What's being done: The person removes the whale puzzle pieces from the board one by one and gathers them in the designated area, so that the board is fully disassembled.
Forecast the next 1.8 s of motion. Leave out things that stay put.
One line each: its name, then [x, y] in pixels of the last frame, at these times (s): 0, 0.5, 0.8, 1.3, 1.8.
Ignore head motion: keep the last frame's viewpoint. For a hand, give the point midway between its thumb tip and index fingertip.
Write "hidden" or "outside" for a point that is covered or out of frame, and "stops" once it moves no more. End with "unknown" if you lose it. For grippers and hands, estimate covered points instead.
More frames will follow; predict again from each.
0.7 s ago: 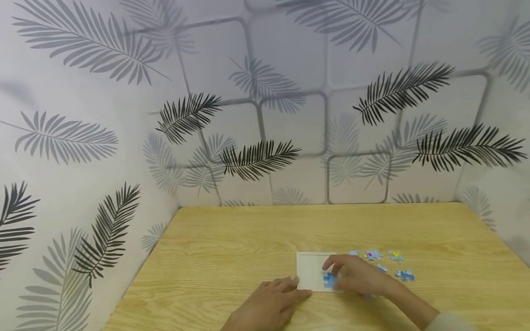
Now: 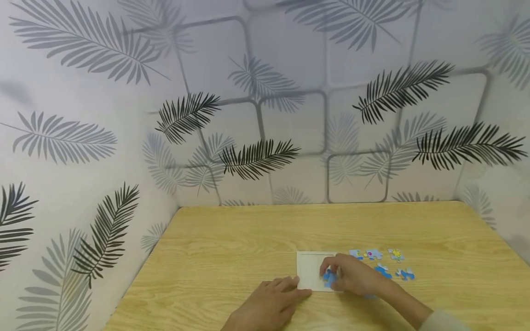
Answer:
blue jigsaw puzzle piece: [330, 279] [340, 277] [362, 274] [401, 283] [413, 291]
right hand: [322, 272] [331, 265] [353, 262] [388, 271] [401, 279]

